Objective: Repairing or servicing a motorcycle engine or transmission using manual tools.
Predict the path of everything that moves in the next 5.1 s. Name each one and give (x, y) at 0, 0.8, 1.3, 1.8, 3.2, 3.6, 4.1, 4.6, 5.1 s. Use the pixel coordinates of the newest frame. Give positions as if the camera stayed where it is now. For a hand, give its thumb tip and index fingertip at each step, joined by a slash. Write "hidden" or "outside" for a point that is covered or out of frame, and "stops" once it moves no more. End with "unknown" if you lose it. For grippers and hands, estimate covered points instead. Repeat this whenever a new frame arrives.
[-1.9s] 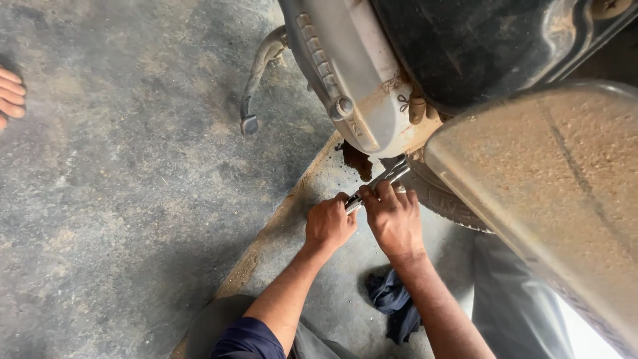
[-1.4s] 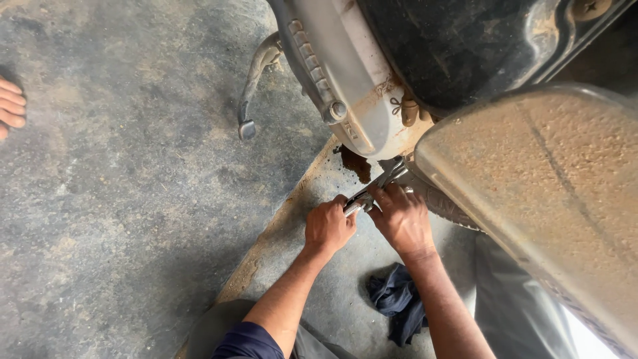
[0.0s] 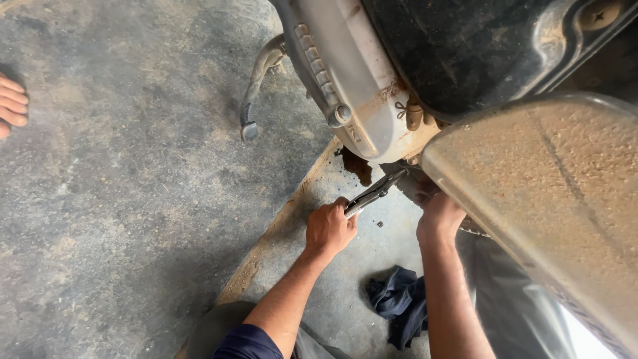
small steel spanner: (419, 175) (384, 178) (432, 198) (420, 174) (373, 189) (426, 174) (424, 171) (423, 171) (381, 212)
right hand: (454, 167)/(436, 167) (377, 196)/(372, 185) (435, 189)/(422, 190) (455, 169)/(441, 165) (361, 212)/(360, 202) (453, 180)/(441, 174) (453, 167)/(437, 165) (438, 175)/(433, 171) (372, 206)/(375, 199)

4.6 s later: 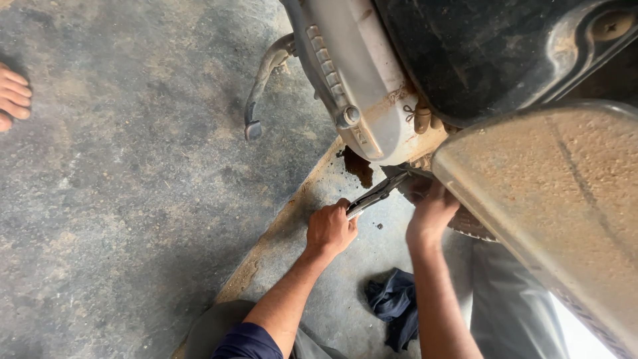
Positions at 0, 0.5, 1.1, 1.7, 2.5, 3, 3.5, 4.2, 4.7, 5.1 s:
small steel spanner: (423, 174) (381, 213) (419, 172) (429, 188) (425, 168) (418, 164) (382, 181) (431, 176) (381, 183) (432, 180)
right hand: (438, 178)/(433, 173) (372, 207)/(375, 200) (456, 177)/(440, 171) (430, 176)/(414, 176) (449, 168)/(442, 163) (445, 156)/(435, 155) (364, 202)/(364, 190) (441, 172)/(431, 171) (370, 196)/(369, 188) (449, 177)/(430, 176)

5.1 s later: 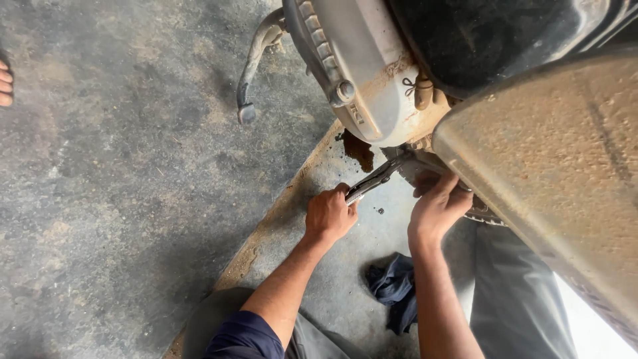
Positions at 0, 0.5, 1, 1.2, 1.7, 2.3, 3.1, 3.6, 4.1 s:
small steel spanner: (439, 168) (431, 163) (438, 180) (431, 157) (433, 164) (368, 183) (430, 177) (438, 187) (425, 156)
right hand: (457, 165)/(437, 163) (442, 156)/(430, 153) (425, 169)/(425, 169) (458, 161)/(451, 162) (448, 160)/(444, 159) (366, 202)/(356, 190) (406, 169)/(409, 165) (426, 176)/(429, 174) (462, 152)/(438, 151)

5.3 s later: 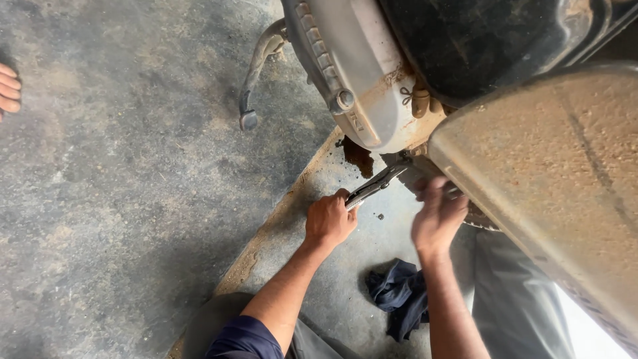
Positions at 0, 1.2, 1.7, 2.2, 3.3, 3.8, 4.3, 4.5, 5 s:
small steel spanner: (448, 187) (390, 209) (430, 164) (424, 159) (419, 185) (434, 195) (428, 161) (384, 178) (443, 179)
right hand: (436, 180)/(435, 177) (383, 206)/(385, 204) (459, 158)/(445, 156) (448, 146)/(439, 151) (412, 173)/(411, 169) (411, 187)/(413, 186) (447, 158)/(439, 156) (377, 193)/(373, 188) (444, 178)/(446, 173)

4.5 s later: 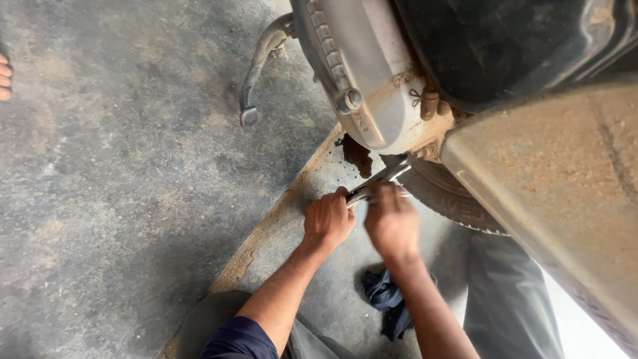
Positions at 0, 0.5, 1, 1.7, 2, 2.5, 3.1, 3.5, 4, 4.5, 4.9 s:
small steel spanner: (385, 179) (445, 183) (434, 166) (382, 211) (435, 168) (427, 165) (398, 203) (431, 167) (440, 184) (436, 200) (426, 166)
right hand: (377, 195)/(373, 189) (446, 182)/(448, 177) (459, 161)/(468, 155) (367, 210)/(369, 206) (459, 170)/(448, 166) (455, 156)/(444, 158) (387, 200)/(386, 191) (469, 170)/(443, 168) (435, 173)/(417, 183) (431, 189)/(418, 194) (453, 162)/(438, 159)

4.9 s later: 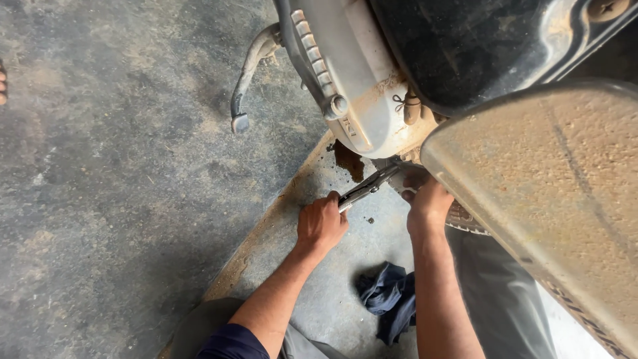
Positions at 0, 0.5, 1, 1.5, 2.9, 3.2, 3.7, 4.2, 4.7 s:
steel locking pliers: (364, 188) (365, 189) (364, 190) (363, 191) (360, 206) (379, 217) (379, 217) (379, 217) (358, 206)
small steel spanner: (416, 168) (377, 186) (420, 171) (414, 167) outside outside outside outside outside
scooter rear wheel with black tyre: (455, 212) (455, 212) (455, 212) (455, 212) (455, 212) (455, 212) (584, 216) (520, 193) (512, 173)
left hand: (341, 209)/(335, 209) (341, 208)/(335, 205) (346, 209)/(336, 211) (348, 211)/(334, 216) (338, 223)/(323, 199) (359, 272)/(349, 253) (552, 242)/(521, 189) (436, 269)/(421, 231) (352, 243)/(321, 216)
right hand: (441, 163)/(427, 160) (379, 195)/(376, 183) (443, 172)/(426, 171) (436, 159)/(426, 158) outside outside outside outside outside

